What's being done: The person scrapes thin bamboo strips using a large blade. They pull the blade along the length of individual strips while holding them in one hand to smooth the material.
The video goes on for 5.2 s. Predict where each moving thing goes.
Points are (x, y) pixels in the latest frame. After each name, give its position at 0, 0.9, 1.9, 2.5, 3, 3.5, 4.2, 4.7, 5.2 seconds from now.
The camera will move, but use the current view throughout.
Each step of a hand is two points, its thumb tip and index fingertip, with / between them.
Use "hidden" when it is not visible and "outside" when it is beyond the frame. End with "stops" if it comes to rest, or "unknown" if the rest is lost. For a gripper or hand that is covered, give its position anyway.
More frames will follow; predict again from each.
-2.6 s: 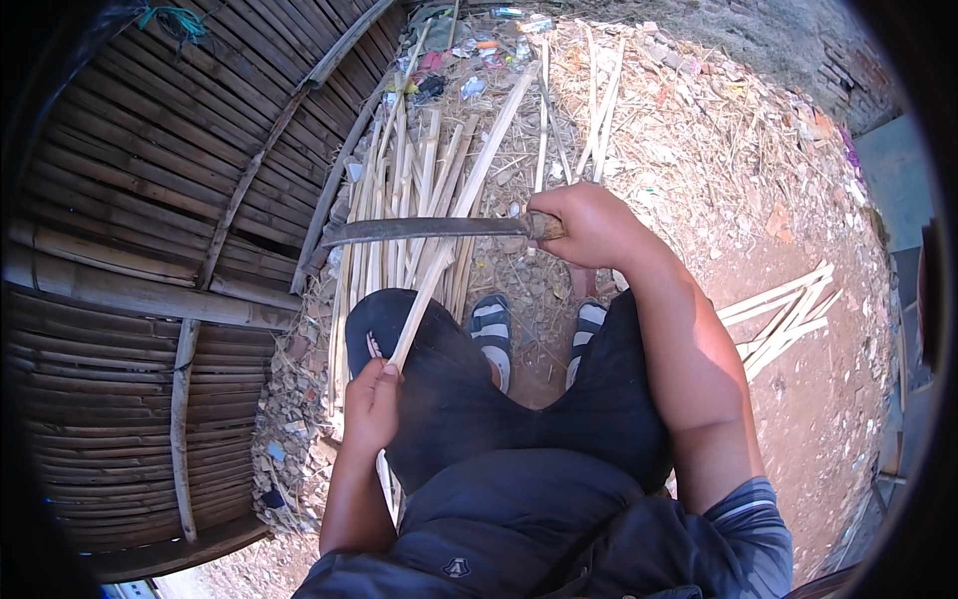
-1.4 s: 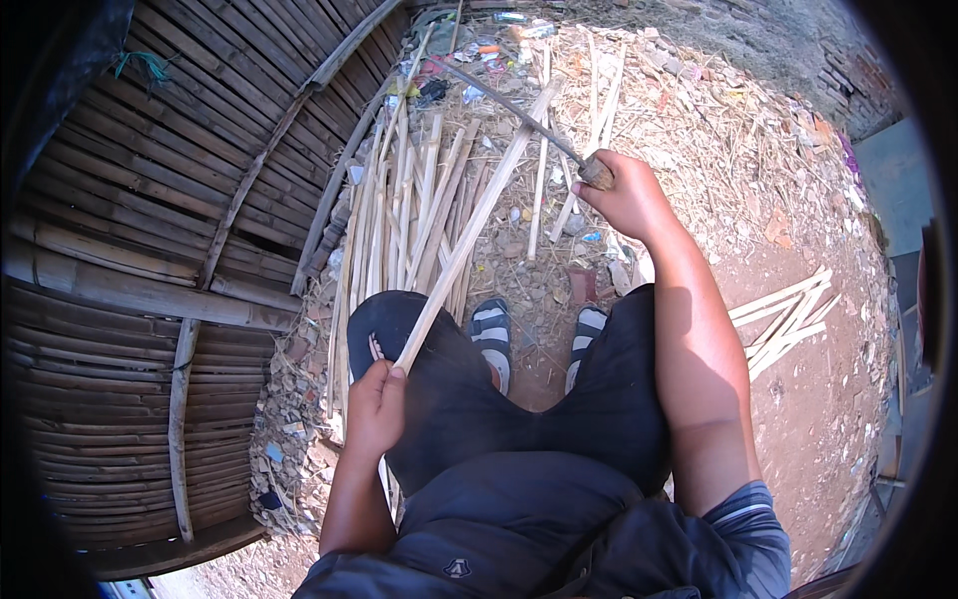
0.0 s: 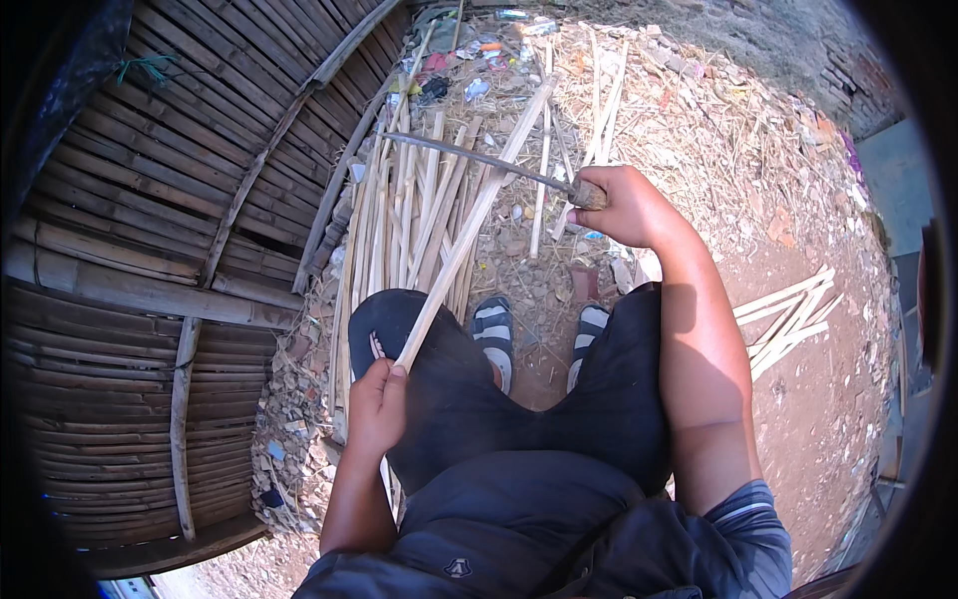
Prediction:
large machete with wooden handle: (498, 163) (473, 236) (522, 134) (523, 133) (517, 141) (496, 182) (529, 133) (501, 149) (501, 102)
left hand: (398, 368)/(403, 383) (398, 369)/(402, 383) (401, 368)/(404, 381) (401, 368)/(403, 381) (402, 367)/(403, 382) (409, 367)/(409, 375) (413, 367)/(413, 377) (408, 377)/(407, 369) (416, 368)/(415, 352)
right hand: (574, 220)/(579, 190) (559, 254)/(552, 220) (585, 198)/(593, 178) (584, 202)/(591, 179) (580, 207)/(588, 182) (578, 226)/(583, 204) (593, 201)/(605, 185) (575, 219)/(579, 191) (514, 229)/(510, 201)

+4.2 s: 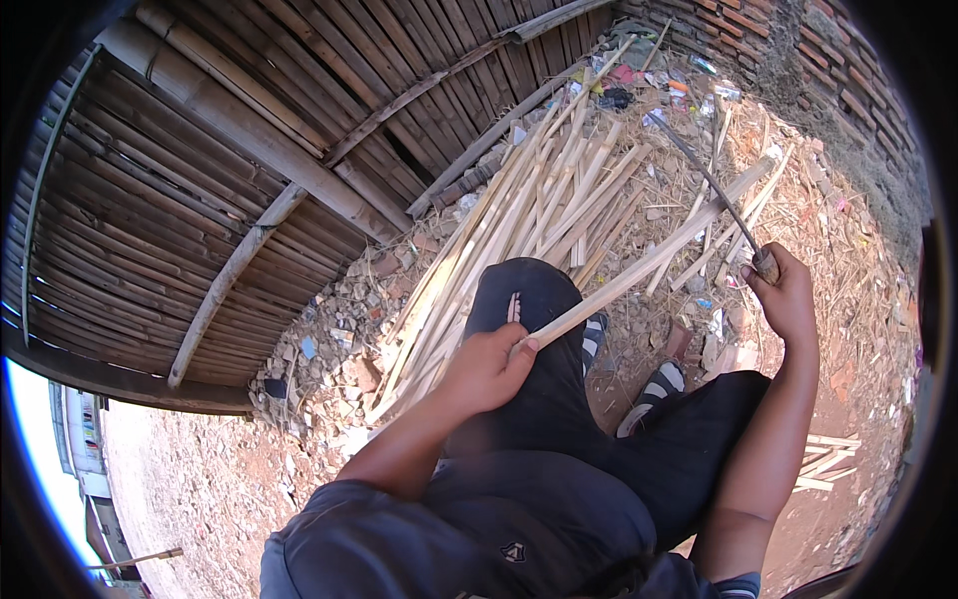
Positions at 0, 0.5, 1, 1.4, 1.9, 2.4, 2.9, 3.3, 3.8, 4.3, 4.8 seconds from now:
large machete with wooden handle: (718, 192) (697, 193) (742, 165) (799, 211) (818, 202) (593, 279) (589, 277) (610, 255) stops
long thin bamboo strip: (663, 250) (656, 238) (687, 241) (720, 274) (703, 266) (653, 210) (647, 202) (677, 194) (681, 191) (693, 193) (694, 198)
left hand: (533, 343)/(522, 350) (528, 350)/(525, 342) (548, 346)/(551, 330) (564, 383)/(559, 342) (545, 374)/(529, 378) (550, 317)/(549, 343) (550, 315)/(549, 340) (559, 320)/(555, 340) (562, 320)/(559, 341) stops
right hand: (742, 277)/(756, 269) (728, 285)/(739, 264) (708, 272)/(703, 246) (756, 251)/(749, 235) (775, 228)/(773, 225) (681, 297)/(686, 279) (680, 294)/(685, 282) (695, 294)/(704, 280) (697, 293)/(703, 279) stops

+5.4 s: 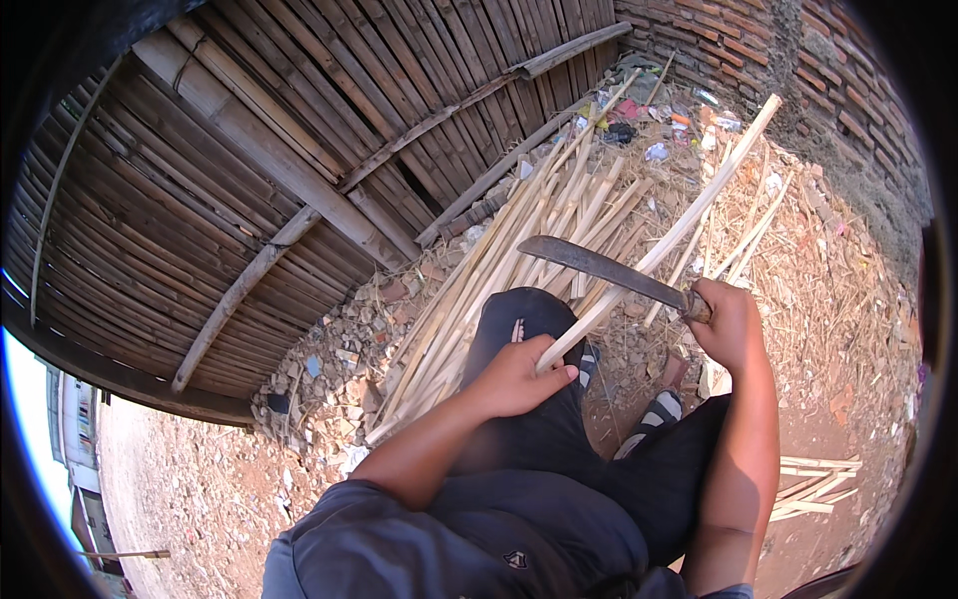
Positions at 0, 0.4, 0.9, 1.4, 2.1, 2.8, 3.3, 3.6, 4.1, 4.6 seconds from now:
large machete with wooden handle: (618, 273) (617, 278) (631, 264) (651, 248) (657, 242) (611, 283) (639, 260) (689, 231) (684, 233) (662, 243)
right hand: (695, 319)/(697, 302) (696, 318)/(699, 301) (701, 312)/(711, 299) (714, 307)/(720, 292) (713, 309)/(724, 295) (694, 323)/(699, 308) (709, 316)/(717, 297) (727, 299)/(739, 290) (723, 298)/(739, 292) (718, 307)/(727, 292)

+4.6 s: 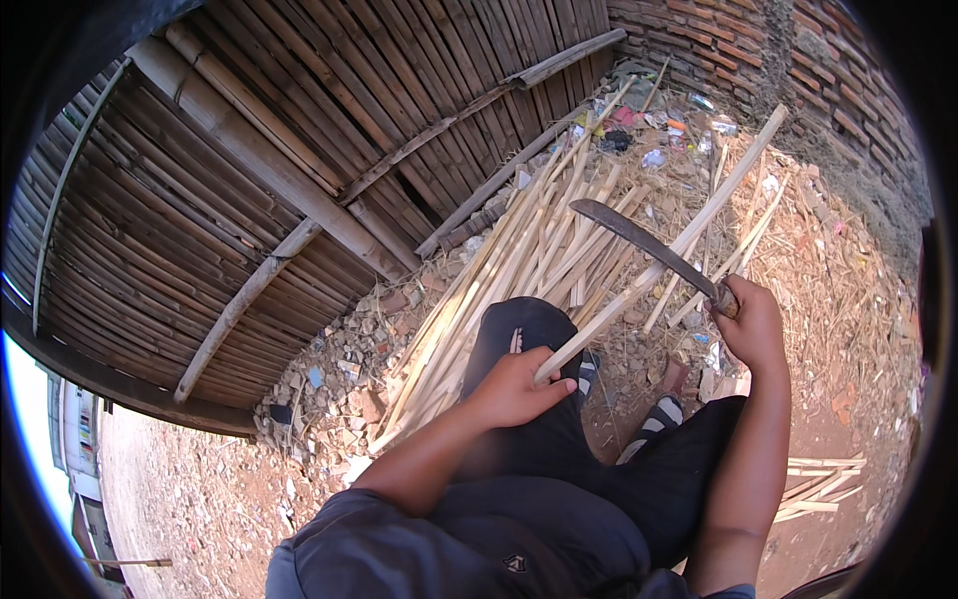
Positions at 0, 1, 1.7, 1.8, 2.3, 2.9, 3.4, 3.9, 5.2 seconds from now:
large machete with wooden handle: (659, 250) (608, 288) (636, 265) (668, 241) (663, 244) (687, 232) (665, 243) (635, 260) (688, 235)
right hand: (715, 312)/(724, 296) (687, 323)/(695, 308) (701, 318)/(707, 303) (714, 309)/(722, 295) (712, 310)/(721, 296) (720, 303)/(731, 292) (705, 310)/(717, 298) (694, 317)/(704, 301) (724, 306)/(734, 293)

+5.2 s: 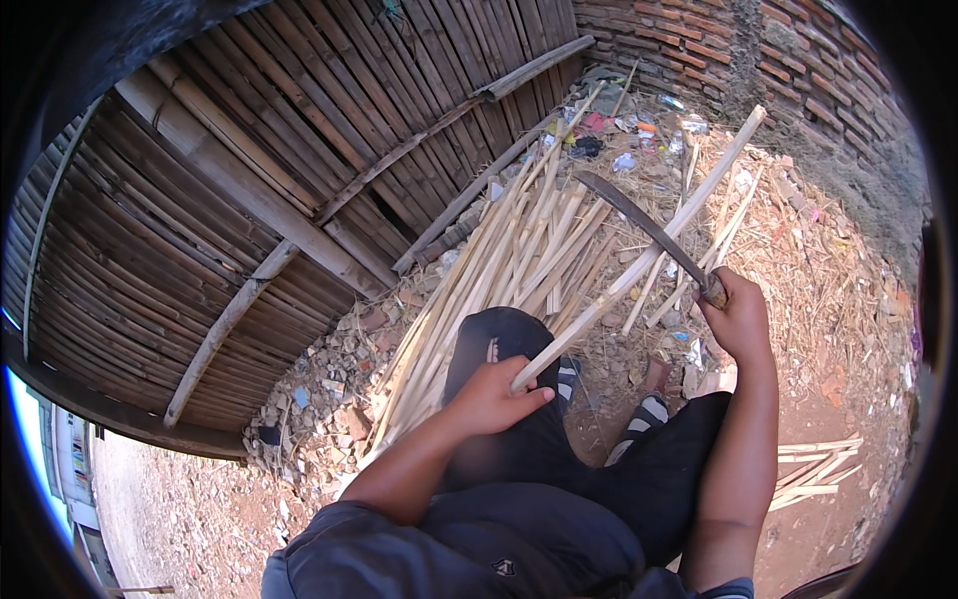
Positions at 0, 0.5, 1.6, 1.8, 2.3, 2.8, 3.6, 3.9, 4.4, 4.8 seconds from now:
large machete with wooden handle: (659, 235) (689, 215) (594, 296) (579, 294) (570, 309) (618, 260) (568, 306) (611, 267) (611, 269) (582, 298)
right hand: (699, 302)/(708, 288) (711, 293)/(722, 284) (662, 330)/(666, 313) (654, 331)/(660, 314) (651, 337)/(656, 320) (677, 316)/(685, 299) (652, 334)/(656, 315) (674, 318)/(684, 305) (678, 319)/(684, 301) (666, 325)/(669, 309)

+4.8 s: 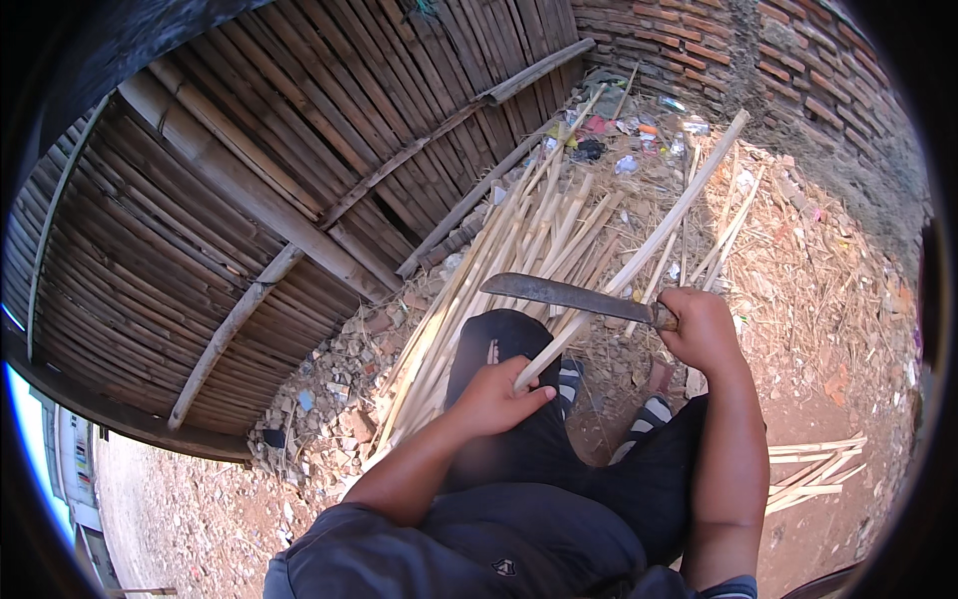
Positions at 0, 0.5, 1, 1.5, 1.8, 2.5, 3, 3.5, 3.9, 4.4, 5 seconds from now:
large machete with wooden handle: (584, 299) (586, 295) (601, 280) (617, 264) (636, 246) (650, 235) (643, 239) (634, 245) (586, 291) (602, 276) (627, 230)
left hand: (552, 394)/(530, 387) (551, 394)/(530, 387) (551, 394)/(531, 388) (552, 394)/(531, 387) (551, 396)/(530, 387) (553, 395)/(532, 388) (552, 395)/(532, 388) (552, 393)/(531, 386) (553, 393)/(531, 386) (556, 393)/(536, 387) (540, 410)/(520, 401)
right hand: (667, 326)/(670, 309) (672, 325)/(673, 307) (678, 320)/(681, 301) (681, 318)/(686, 297) (687, 309)/(696, 291) (690, 300)/(706, 287) (687, 304)/(698, 286) (681, 306)/(693, 287) (663, 323)/(666, 300) (666, 314)/(675, 294) (667, 292)/(678, 270)

